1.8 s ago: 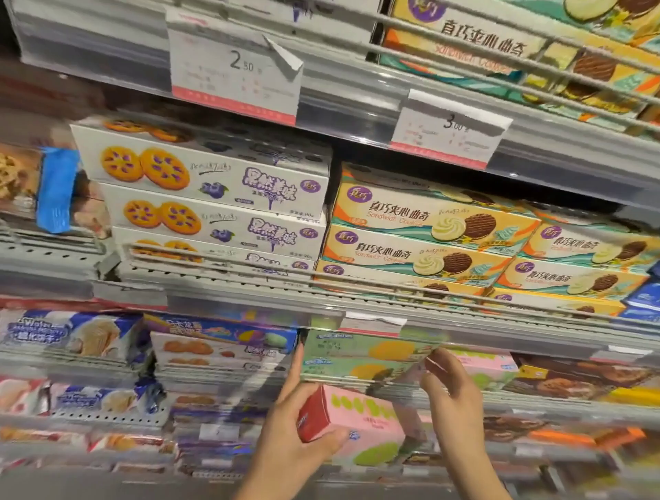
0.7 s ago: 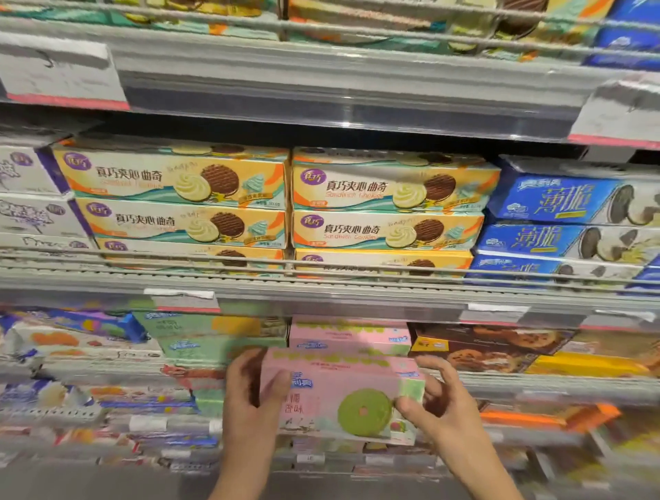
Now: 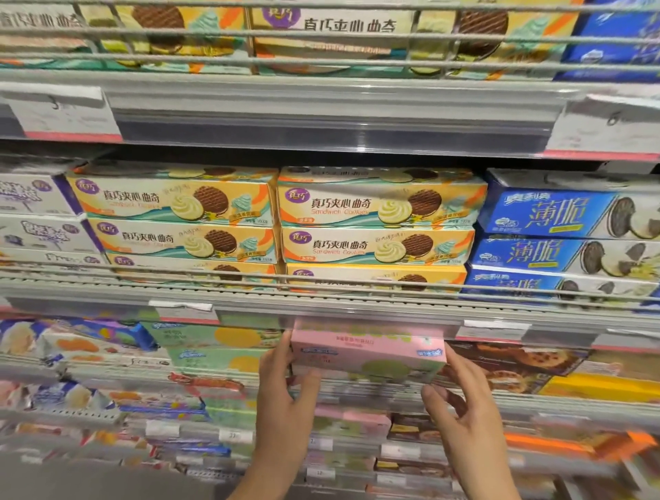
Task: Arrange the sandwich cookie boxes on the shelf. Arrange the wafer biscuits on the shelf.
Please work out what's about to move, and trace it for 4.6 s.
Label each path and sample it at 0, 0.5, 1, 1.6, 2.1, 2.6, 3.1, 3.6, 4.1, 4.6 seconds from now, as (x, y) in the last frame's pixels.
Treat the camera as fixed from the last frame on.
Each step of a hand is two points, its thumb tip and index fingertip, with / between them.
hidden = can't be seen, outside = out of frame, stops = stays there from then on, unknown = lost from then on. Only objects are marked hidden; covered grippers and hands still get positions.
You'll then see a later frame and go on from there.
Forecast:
pink cookie box with green cookie picture: (368, 353) (361, 345) (354, 344) (377, 342) stops
blue-purple macaron sandwich cookie box: (98, 333) (98, 333) (98, 333) (98, 333) (98, 333) (98, 333) (98, 333) (109, 329) (97, 329) (45, 408)
left hand: (312, 363)/(294, 325) (309, 373)/(291, 326) (316, 371)/(298, 328) (277, 397)/(266, 343) (190, 377)/(161, 316) (148, 381)/(149, 325) (25, 331)/(23, 321) (26, 313)/(30, 326) (15, 323)/(4, 317) outside
right hand: (425, 388)/(438, 344) (401, 374)/(427, 336) (406, 380)/(415, 342) (328, 397)/(319, 343) (282, 388)/(286, 334) (197, 382)/(198, 318) (188, 384)/(191, 316) (183, 383)/(182, 315) (186, 386)/(186, 319) (99, 448)/(129, 391)

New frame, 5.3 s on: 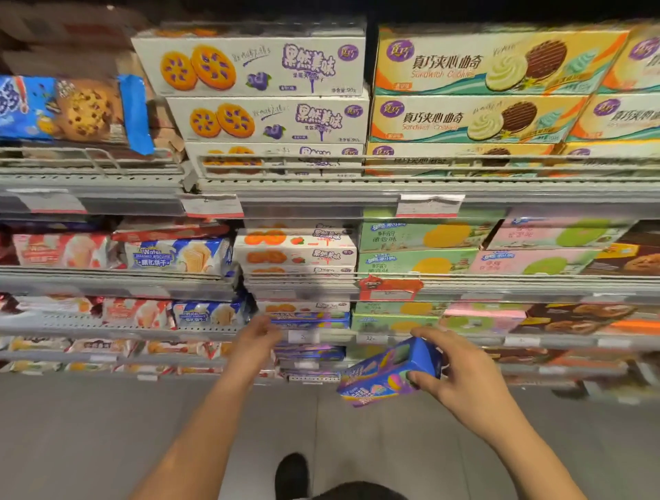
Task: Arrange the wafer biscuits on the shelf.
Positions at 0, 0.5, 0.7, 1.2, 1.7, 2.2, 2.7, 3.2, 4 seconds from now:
blue-purple macaron sandwich cookie box: (390, 373) (366, 379) (365, 376) (345, 360) (361, 361) (394, 358) (403, 354) (387, 343) (336, 344)
white strawberry cookie box: (304, 307) (301, 307) (302, 309) (270, 343) (218, 266) (280, 235) (296, 234) stops
left hand: (282, 333)/(281, 322) (274, 310)/(266, 303) (273, 316)/(262, 310) (240, 359)/(231, 330) (167, 308)/(149, 270) (242, 255)/(231, 237) (246, 231)/(244, 226) (227, 252)/(216, 233) (293, 360)/(295, 356)
right hand: (409, 379)/(411, 334) (375, 376)/(386, 335) (370, 373)/(378, 331) (357, 348)/(354, 311) (374, 348)/(362, 307) (410, 348)/(405, 304) (417, 347)/(417, 306) (399, 339)/(405, 289) (382, 342)/(397, 339)

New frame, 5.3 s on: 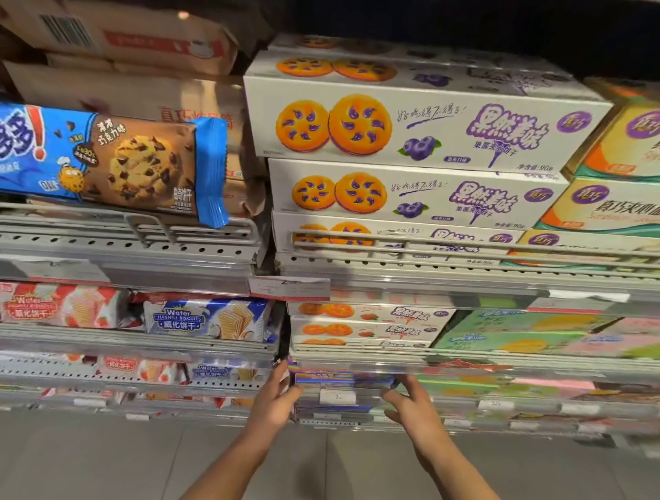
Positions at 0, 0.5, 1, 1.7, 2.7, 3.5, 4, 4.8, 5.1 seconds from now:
left hand: (297, 388)/(289, 361) (303, 399)/(296, 374) (445, 438)/(453, 404) (528, 398)/(538, 325) outside outside outside (486, 368)/(494, 287) (257, 361)/(264, 293)
right hand: (385, 395)/(386, 378) (409, 417)/(412, 392) (589, 425)/(597, 388) outside outside outside outside (532, 362)/(550, 282) (486, 341)/(518, 280)

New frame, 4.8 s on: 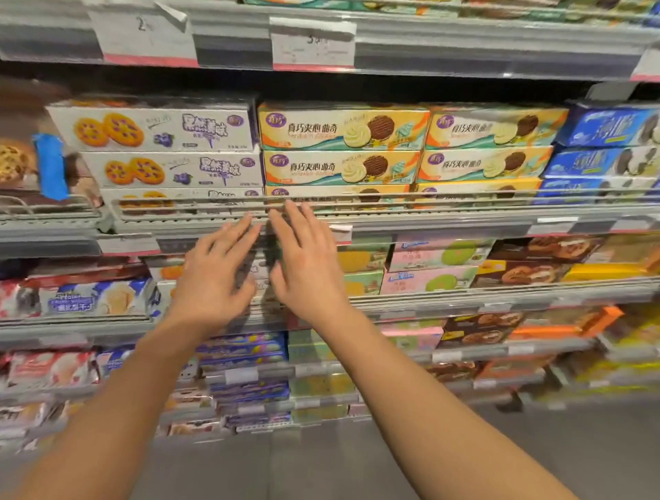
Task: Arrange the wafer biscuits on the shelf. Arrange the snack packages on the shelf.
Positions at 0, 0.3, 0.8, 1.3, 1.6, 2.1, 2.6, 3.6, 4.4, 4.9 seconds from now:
red wafer biscuit pack: (88, 275) (88, 275) (88, 275) (88, 275) (109, 269) (12, 284) outside outside (15, 293) outside
left hand: (257, 278)/(257, 226) (92, 284)/(101, 243) (2, 271)/(1, 225) outside outside outside outside outside outside outside
right hand: (281, 268)/(282, 217) (265, 265)/(278, 222) (229, 249)/(246, 221) (82, 273)/(66, 295) (103, 268)/(84, 279) (31, 293)/outside (15, 313)/(42, 329) outside/(46, 337) (54, 303)/(72, 306) (29, 272)/(28, 274)

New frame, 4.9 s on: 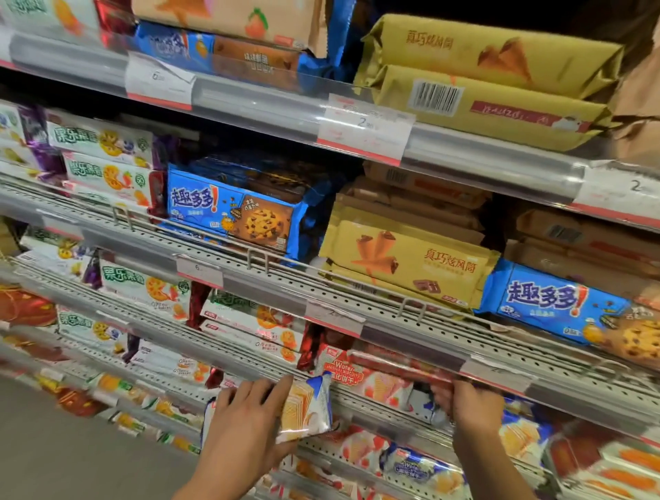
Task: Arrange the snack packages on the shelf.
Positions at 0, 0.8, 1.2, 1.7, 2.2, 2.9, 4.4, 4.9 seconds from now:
red wafer biscuit pack: (397, 366) (372, 354) (372, 354) (372, 354) (372, 354) (372, 354) hidden hidden
blue wafer biscuit pack: (273, 412) (373, 437) (488, 455) (500, 435) (513, 404) stops
blue chocolate chip cookie pack: (588, 314) (588, 314) (588, 314) (588, 314) (588, 314) (588, 314) (591, 324) (648, 335)
left hand: (293, 470)/(284, 390) outside/(391, 415) (420, 423)/(408, 392) (460, 453)/(455, 423) (482, 398)/(483, 393) (493, 440)/(490, 406) (412, 367)/(417, 302) (417, 362)/(431, 299)
right hand: (451, 379)/(446, 380) (404, 448)/(415, 433) (532, 476)/outside (538, 460)/(555, 464) (545, 415)/(564, 445) (569, 445)/(561, 420) (586, 372)/(615, 309) outside

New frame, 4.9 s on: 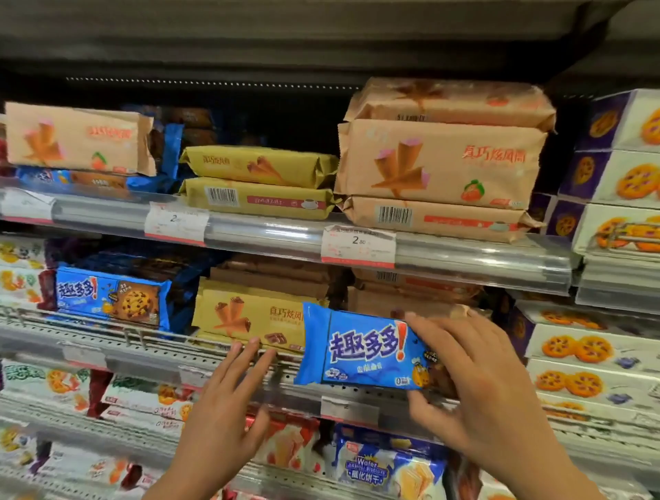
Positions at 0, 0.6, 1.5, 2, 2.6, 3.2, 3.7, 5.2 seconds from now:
blue chocolate chip cookie pack: (397, 350) (251, 206) (47, 235) (69, 230) (73, 231) (89, 242) (68, 229) (107, 149)
peach-colored cone snack pack: (80, 139) (80, 139) (80, 139) (84, 142) (109, 146) (111, 148) (114, 117) (255, 161)
left hand: (269, 411)/(275, 349) (227, 385)/(252, 338) (35, 267)/(26, 207) (36, 265)/(39, 196) (27, 264)/(37, 211) (47, 282)/(47, 216) (20, 263)/(34, 216) (80, 157)/(93, 108)
right hand: (412, 388)/(411, 318) (245, 243)/(247, 175) (25, 264)/(32, 207) (53, 143)/(54, 89) (45, 159)/(41, 93) (65, 174)/(39, 102) (40, 148)/(72, 66) (214, 196)/(248, 128)

